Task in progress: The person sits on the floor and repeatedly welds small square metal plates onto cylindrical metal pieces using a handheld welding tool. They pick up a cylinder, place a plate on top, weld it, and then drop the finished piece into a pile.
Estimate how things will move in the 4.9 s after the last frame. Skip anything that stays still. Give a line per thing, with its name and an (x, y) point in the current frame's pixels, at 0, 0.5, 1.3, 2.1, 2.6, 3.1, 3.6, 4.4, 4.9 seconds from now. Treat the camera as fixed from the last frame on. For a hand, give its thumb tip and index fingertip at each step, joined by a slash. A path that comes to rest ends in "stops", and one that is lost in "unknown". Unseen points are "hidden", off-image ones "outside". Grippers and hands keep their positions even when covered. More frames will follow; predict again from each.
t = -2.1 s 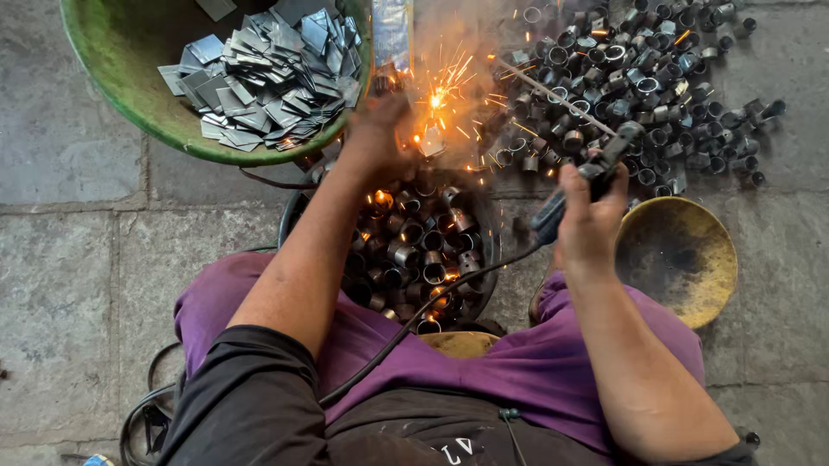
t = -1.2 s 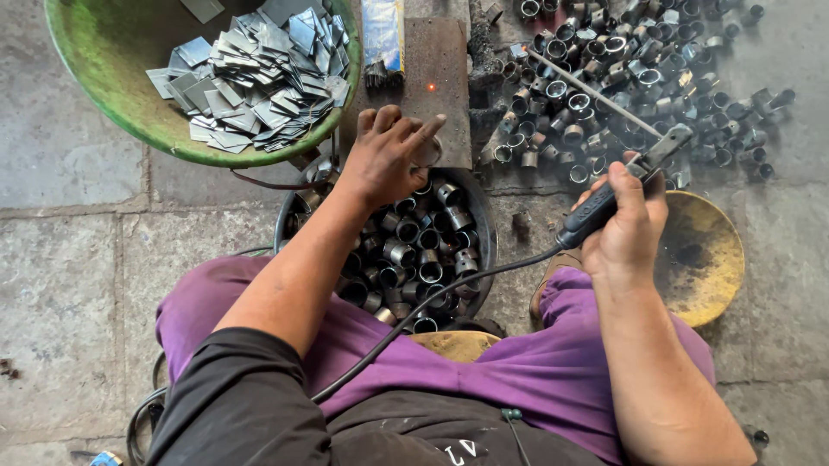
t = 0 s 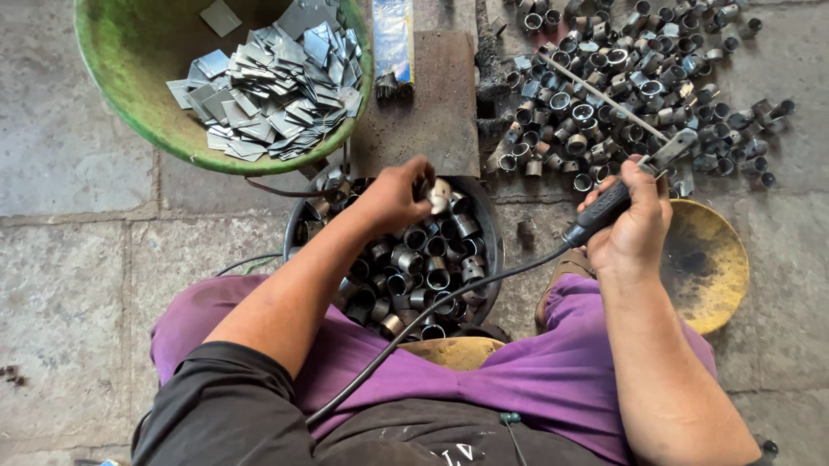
welding electrode holder with rod: (624, 192) (618, 193) (613, 194) (610, 195) (608, 196) stops
short metal cylinder: (437, 195) (425, 131) (421, 149) stops
square metal plate: hidden hidden hidden hidden hidden hidden hidden (403, 123) (419, 144)
left hand: (428, 205)/(426, 182) (423, 159)/(425, 139) (322, 101)/(306, 85) (290, 112)/(295, 106) (294, 120)/(303, 115) (291, 114)/(296, 108) (295, 115)/(306, 95) (398, 139)/(389, 128) (421, 168)/(410, 126)
right hand: (633, 165)/(634, 159) (616, 175)/(625, 163) (607, 178)/(618, 165) (602, 179)/(614, 165) (601, 180)/(614, 165) (596, 181)/(607, 165) (596, 182)/(607, 166) (593, 184)/(605, 170) (591, 188)/(602, 172)

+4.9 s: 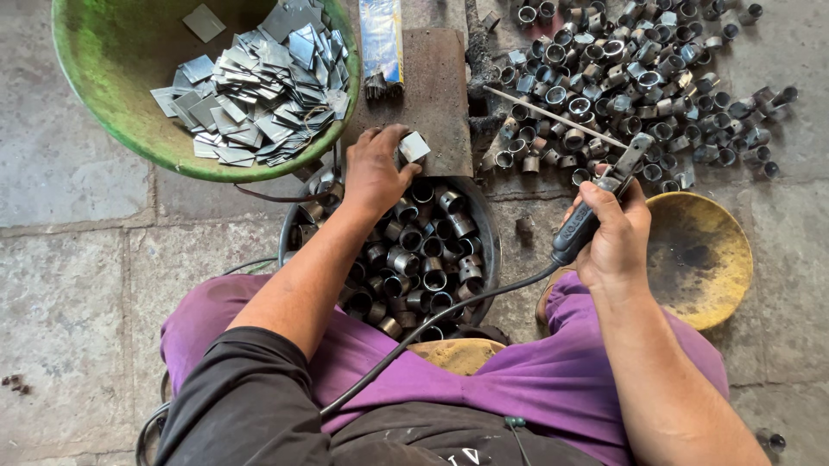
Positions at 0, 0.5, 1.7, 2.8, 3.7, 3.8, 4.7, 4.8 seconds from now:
welding electrode holder with rod: (601, 199) (584, 202) (519, 215) (517, 212) (490, 213) (489, 213) (565, 184) (630, 168)
left hand: (417, 170)/(404, 128) (418, 164)/(398, 116) (419, 162)/(409, 147) (412, 166)/(404, 139) (374, 100)/(363, 81) (375, 100)/(364, 82) (368, 90)/(356, 59) (378, 100)/(372, 64)
right hand: (588, 186)/(599, 169) (568, 195)/(583, 176) (482, 242)/(518, 197) (485, 239)/(514, 197) (457, 237)/(493, 186) (456, 238)/(493, 185) (547, 179)/(570, 161) (645, 144)/(628, 148)

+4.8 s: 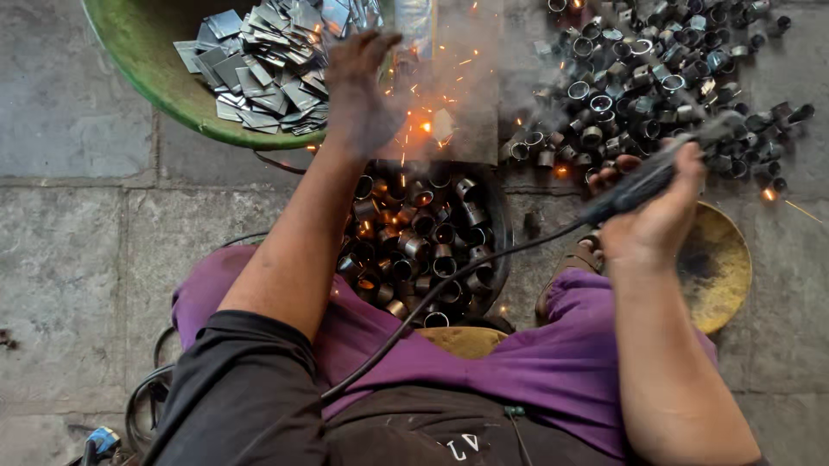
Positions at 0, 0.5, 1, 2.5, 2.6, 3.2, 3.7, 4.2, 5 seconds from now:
welding electrode holder with rod: (655, 171) (639, 183) (659, 180) (654, 181) (650, 180) (641, 174) (630, 177) (631, 172) (585, 195)
square metal plate: hidden hidden hidden hidden hidden hidden hidden (271, 55) (448, 141)
left hand: (403, 82)/(401, 43) (437, 148)/(449, 99) (449, 250)/(477, 215) (442, 158)/(450, 107) (440, 160)/(446, 103) (393, 105)/(386, 78) (302, 59)/(274, 34) (285, 73)/(258, 41) (444, 163)/(438, 128)
right hand: (675, 147)/(654, 150) (647, 168)/(634, 170) (679, 163)/(665, 164) (667, 166)/(655, 167) (664, 164)/(651, 166) (645, 164)/(637, 163) (630, 168)/(628, 169) (628, 167)/(626, 166) (553, 205)/(595, 175)

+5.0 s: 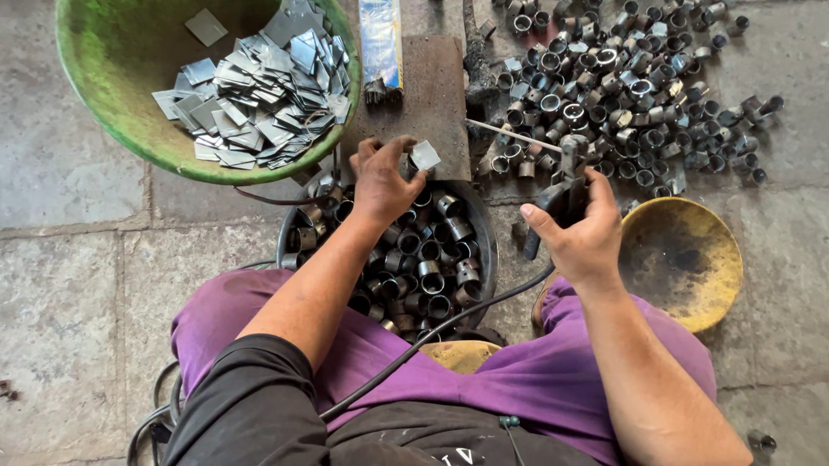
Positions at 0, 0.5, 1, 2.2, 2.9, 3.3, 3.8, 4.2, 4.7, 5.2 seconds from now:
welding electrode holder with rod: (557, 197) (540, 212) (522, 217) (522, 218) (501, 218) (495, 218) (492, 220) (626, 183) (619, 181) (654, 178)
short metal cylinder: (416, 166) (418, 162) (421, 161) hidden (424, 162) (424, 162) (424, 162) (424, 162) (437, 176) (582, 132)
square metal plate: (425, 155) (423, 154) (425, 154) hidden (426, 155) (426, 155) (426, 155) (426, 155) (440, 170) hidden
left hand: (424, 176)/(414, 143) (425, 175)/(410, 136) (426, 175)/(419, 158) (422, 178)/(414, 159) (379, 111)/(370, 91) (379, 110)/(373, 93) (383, 107)/(373, 89) (419, 161)/(421, 107) (443, 189)/(452, 140) (467, 232)/(478, 193)
right hand: (526, 210)/(565, 177) (501, 229)/(543, 184) (489, 243)/(520, 193) (492, 241)/(519, 199) (466, 245)/(499, 195) (463, 245)/(492, 194) (464, 242)/(487, 197) (648, 153)/(621, 160) (633, 161)/(619, 168) (685, 154)/(664, 154)

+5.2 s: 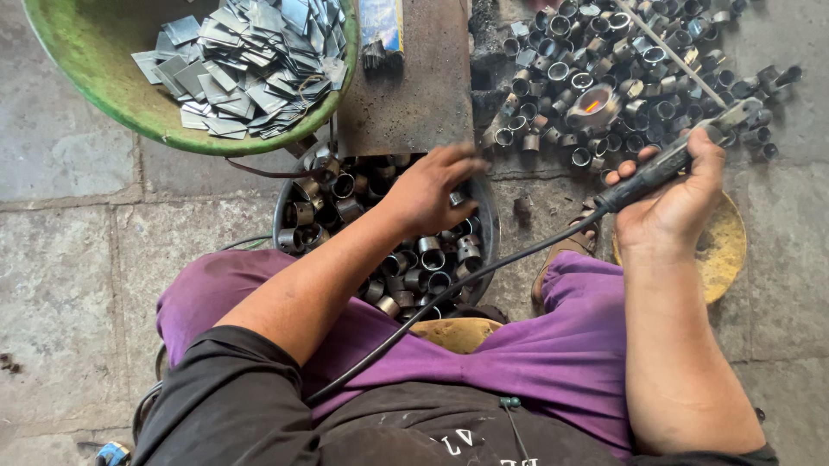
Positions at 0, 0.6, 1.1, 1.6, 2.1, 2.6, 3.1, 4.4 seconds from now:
welding electrode holder with rod: (668, 160) (654, 165) (653, 163) (649, 168) (641, 164) (634, 161) (605, 164) (525, 193)
short metal cylinder: hidden (440, 211) (441, 145) (424, 126) stops
left hand: (467, 211)/(481, 171) (442, 234)/(429, 215) (444, 162)/(434, 120) (426, 152)/(417, 122) (393, 104)/(378, 76) (266, 40)/(279, 25) (417, 147)/(405, 117) (425, 144)/(406, 107)
right hand: (704, 135)/(681, 135) (687, 138)/(662, 139) (680, 142)/(662, 144) (676, 145)/(658, 145) (660, 138)/(651, 135) (652, 136)/(638, 140) (590, 158)/(608, 146) (487, 217)/(523, 167)

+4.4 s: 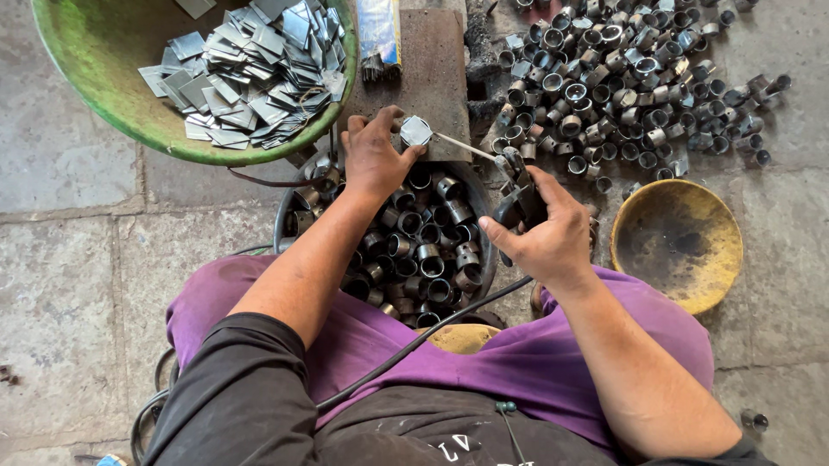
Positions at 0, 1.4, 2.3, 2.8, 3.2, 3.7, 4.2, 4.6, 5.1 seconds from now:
welding electrode holder with rod: (518, 197) (514, 198) (502, 195) (483, 198) (479, 201) (575, 170) (598, 175) (644, 172) (653, 177)
short metal cylinder: (413, 137) (415, 139) (417, 137) (417, 137) (417, 137) (417, 137) (426, 139) (482, 209) hidden
square metal plate: (416, 131) (417, 133) (418, 131) (418, 131) (418, 131) (418, 131) (430, 134) (486, 204) hidden
left hand: (420, 152)/(401, 116) (426, 156)/(407, 133) (406, 139)/(403, 116) (373, 108)/(370, 84) (372, 101)/(372, 81) (396, 121)/(400, 79) (435, 153)/(439, 99) (483, 224)/(503, 183) (401, 246)/(409, 236)
right hand: (482, 221)/(515, 172) (478, 222)/(507, 177) (468, 222)/(507, 169) (451, 227)/(477, 176) (451, 225)/(474, 178) (560, 158)/(577, 150) (590, 160)/(605, 148) (657, 150)/(658, 137) (675, 151)/(664, 143)

